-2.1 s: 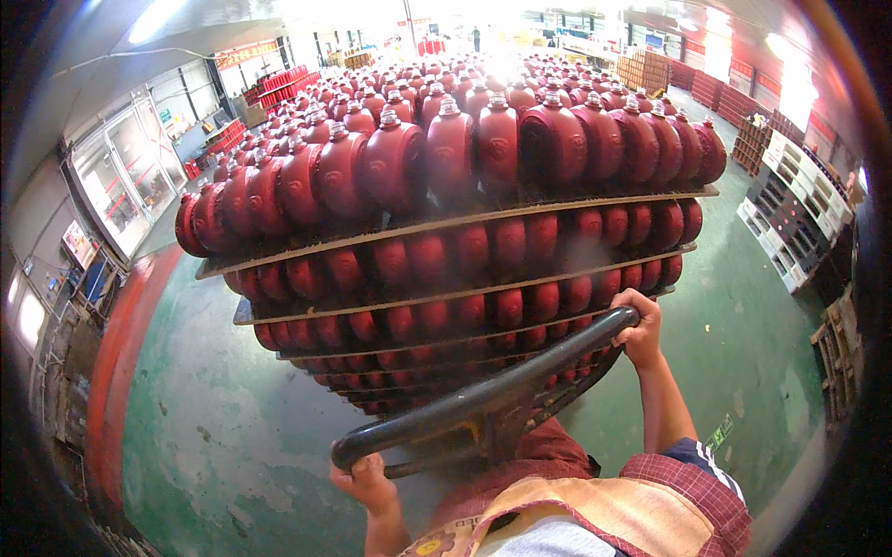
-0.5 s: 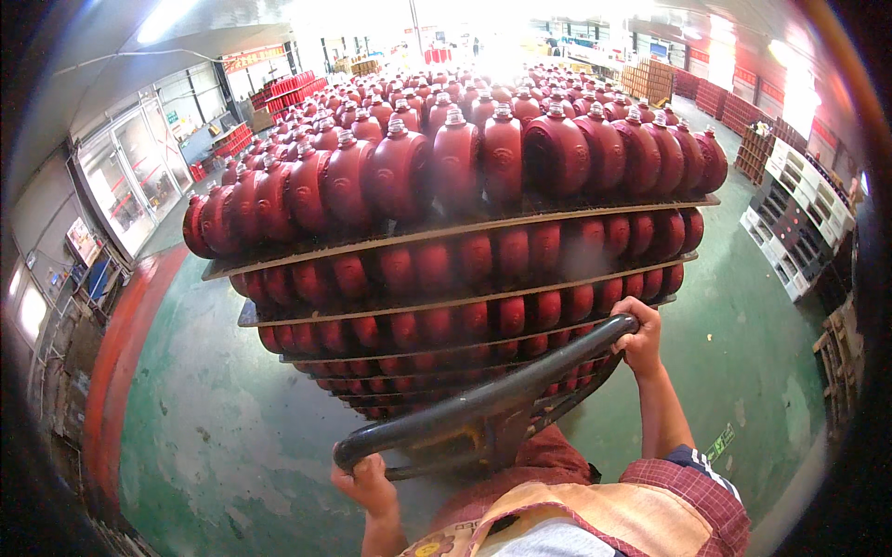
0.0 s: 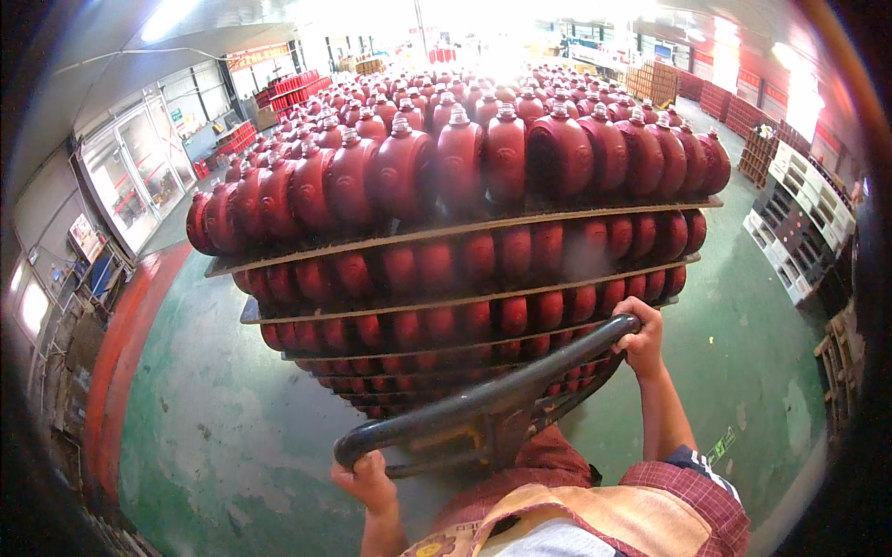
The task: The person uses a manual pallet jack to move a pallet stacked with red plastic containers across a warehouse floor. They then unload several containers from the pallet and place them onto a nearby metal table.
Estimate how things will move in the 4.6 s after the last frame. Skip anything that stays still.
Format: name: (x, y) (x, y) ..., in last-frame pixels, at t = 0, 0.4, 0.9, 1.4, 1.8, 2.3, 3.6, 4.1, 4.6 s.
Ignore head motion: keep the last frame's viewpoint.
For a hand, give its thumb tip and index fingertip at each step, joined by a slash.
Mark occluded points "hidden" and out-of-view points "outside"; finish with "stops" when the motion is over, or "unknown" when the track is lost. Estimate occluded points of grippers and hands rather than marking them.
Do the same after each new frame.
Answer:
left hand: (359, 450)/(364, 450) (348, 442)/(358, 454) (324, 460)/(326, 456) (320, 470)/(319, 472) (333, 471)/(333, 461) (335, 472)/(326, 460) (337, 469)/(335, 460) (339, 477)/(326, 460) (338, 476)/(336, 460)
right hand: (611, 341)/(615, 323) (572, 334)/(566, 347) (540, 352)/(559, 403) (598, 373)/(578, 401) (616, 377)/(583, 399) stops

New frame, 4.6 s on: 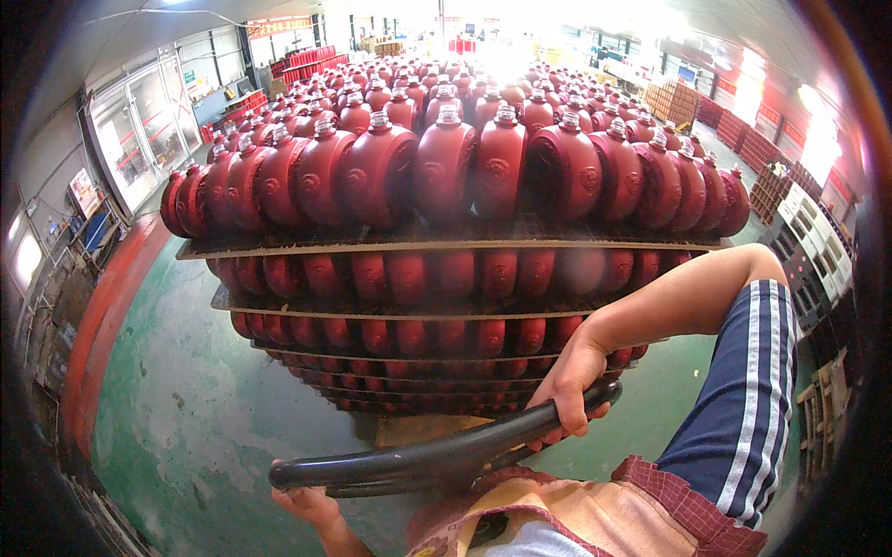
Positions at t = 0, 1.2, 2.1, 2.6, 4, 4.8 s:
right hand: (587, 438)/(541, 454) (586, 440)/(541, 455) (585, 440)/(543, 455) (584, 441)/(541, 455) (567, 445)/(566, 438) (571, 445)/(547, 448)

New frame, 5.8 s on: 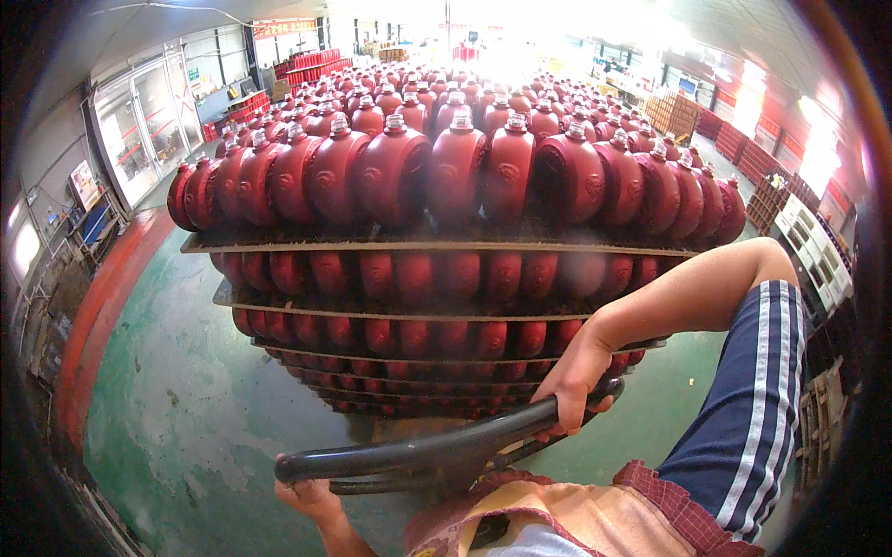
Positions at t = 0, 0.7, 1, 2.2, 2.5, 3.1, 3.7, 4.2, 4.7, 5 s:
manual pallet jack with black handle: (454, 457) (454, 455) (453, 454) (448, 446) (449, 444) (449, 439) (454, 435) (450, 441) (451, 446) (452, 449)
left hand: (283, 473)/(294, 458) (282, 474)/(291, 457) (281, 470)/(292, 458) (264, 458)/(280, 453) (262, 457)/(276, 448) (262, 454)/(271, 444) (267, 443)/(277, 437) (267, 443)/(285, 441) (263, 441)/(282, 444) (258, 447)/(264, 450)
right hand: (574, 440)/(552, 442) (572, 438)/(565, 434) (573, 437)/(565, 433) (580, 429)/(551, 436) (579, 426)/(551, 433) (571, 422)/(573, 412) (581, 419)/(558, 422) (585, 425)/(564, 424) (584, 439)/(567, 432) (572, 455)/(564, 445)

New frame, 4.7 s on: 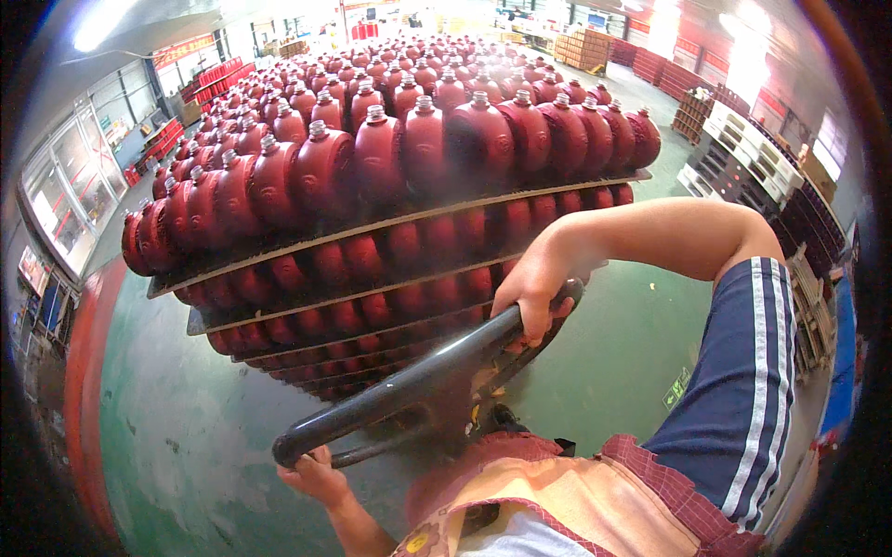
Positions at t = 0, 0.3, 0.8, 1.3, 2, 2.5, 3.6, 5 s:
manual pallet jack with black handle: (439, 390) (441, 394) (457, 405) (538, 489) outside (481, 548) (466, 551) (553, 391)
left hand: (283, 444)/(298, 442) (280, 452)/(285, 455) (270, 468)/(287, 469) (293, 541)/(312, 534) outside outside outside (494, 512)/(495, 516)
right hand: (543, 352)/(530, 352) (536, 367)/(529, 362) (548, 366)/(536, 365) (601, 455)/(588, 442) (569, 548)/(547, 524) (564, 522)/(537, 488) (541, 530)/(535, 503) (639, 335)/(629, 333)

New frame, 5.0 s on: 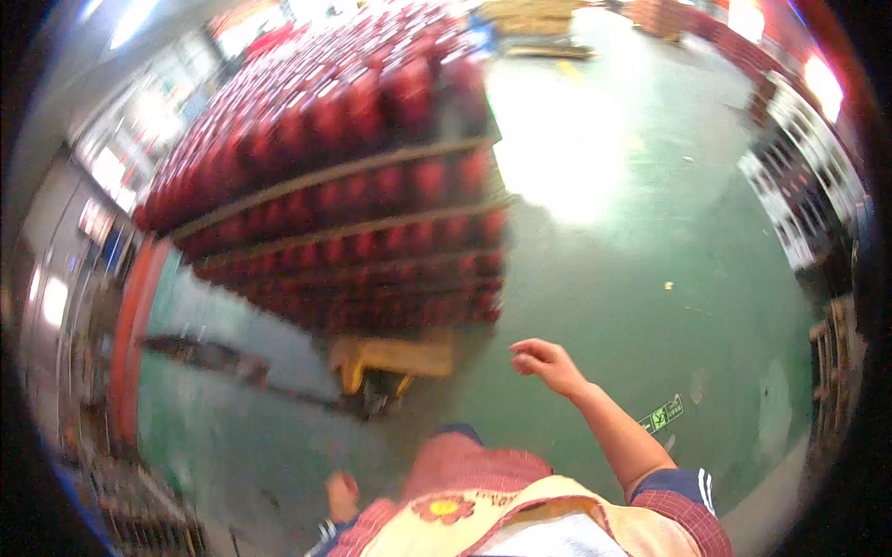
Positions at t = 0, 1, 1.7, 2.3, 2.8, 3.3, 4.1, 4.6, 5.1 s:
round red container: hidden (432, 9) (432, 9) (432, 9) (432, 9) (434, 9) (448, 26) (400, 83) (373, 113)
round red container: hidden hidden hidden (415, 11) (415, 11) (415, 11) (406, 21) (377, 77) (363, 89)
left hand: (351, 478)/(351, 482) (590, 146)/(590, 153) (528, 88)/(531, 92) (496, 74)/(499, 77) (456, 47)/(456, 47) (433, 9)/(430, 1) (449, 16)/(451, 12) (404, 76)/(394, 82) (375, 111)/(369, 108)
right hand: (520, 359)/(513, 351) (686, 215)/(685, 214) (597, 89)/(593, 89) (500, 60)/(497, 61) (446, 59)/(444, 61) (413, 15)/(410, 7) (408, 25)/(398, 17) (374, 74)/(373, 76) (364, 88)/(361, 88)

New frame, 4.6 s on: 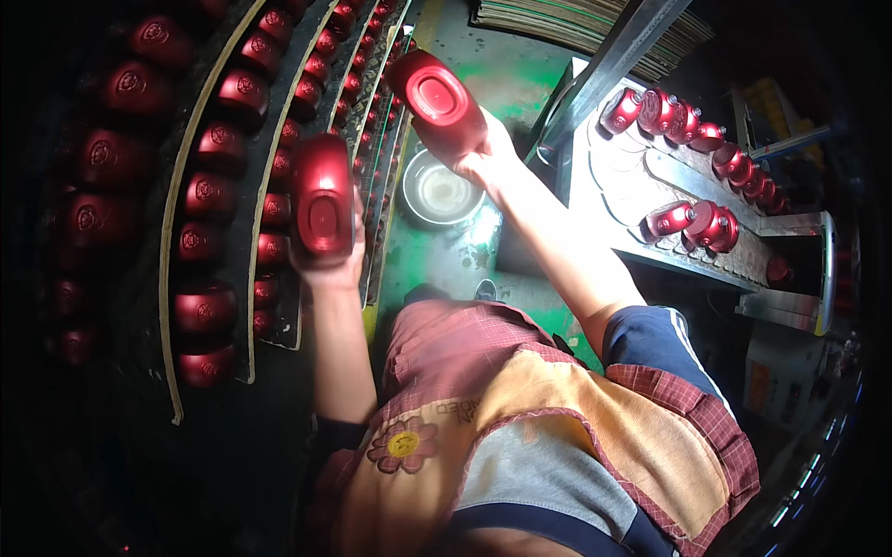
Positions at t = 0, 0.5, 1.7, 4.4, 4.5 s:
round red container: (323, 198) (368, 121) (532, 208) (778, 210) (778, 211)
round red container: (439, 106) (455, 76) (711, 216) (743, 242) (743, 242)
left hand: (286, 215)/(313, 175) (348, 126)/(383, 108) (531, 200)/(521, 164) (783, 212)/(789, 194) (783, 213)/(789, 195)
right hand: (465, 96)/(441, 89) (466, 81)/(443, 67) (700, 224)/(713, 212) (741, 244)/(747, 240) (742, 244)/(748, 240)

